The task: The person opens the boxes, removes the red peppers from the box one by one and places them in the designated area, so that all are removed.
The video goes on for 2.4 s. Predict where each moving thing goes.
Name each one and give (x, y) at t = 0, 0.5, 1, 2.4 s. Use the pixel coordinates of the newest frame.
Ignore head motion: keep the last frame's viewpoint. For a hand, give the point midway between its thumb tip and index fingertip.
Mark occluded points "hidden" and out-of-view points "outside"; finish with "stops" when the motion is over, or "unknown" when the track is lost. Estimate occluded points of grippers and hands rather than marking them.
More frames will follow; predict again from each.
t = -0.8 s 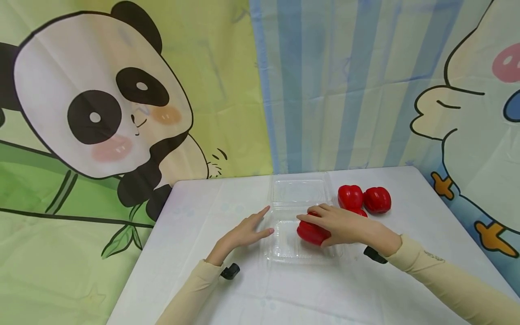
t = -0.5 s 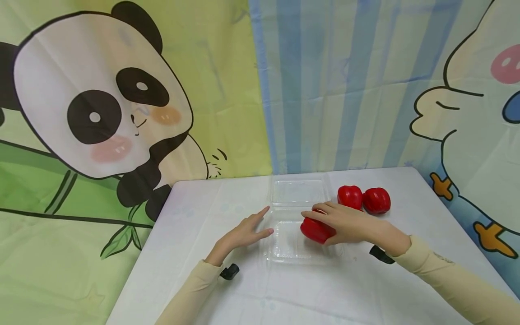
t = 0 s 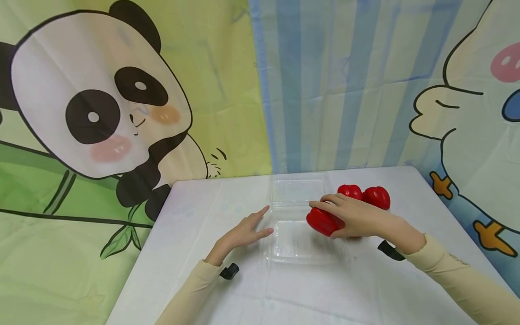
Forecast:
red bell pepper: (324, 221) (335, 215) (350, 212) hidden
right hand: (321, 224) (331, 216) (348, 215) unknown

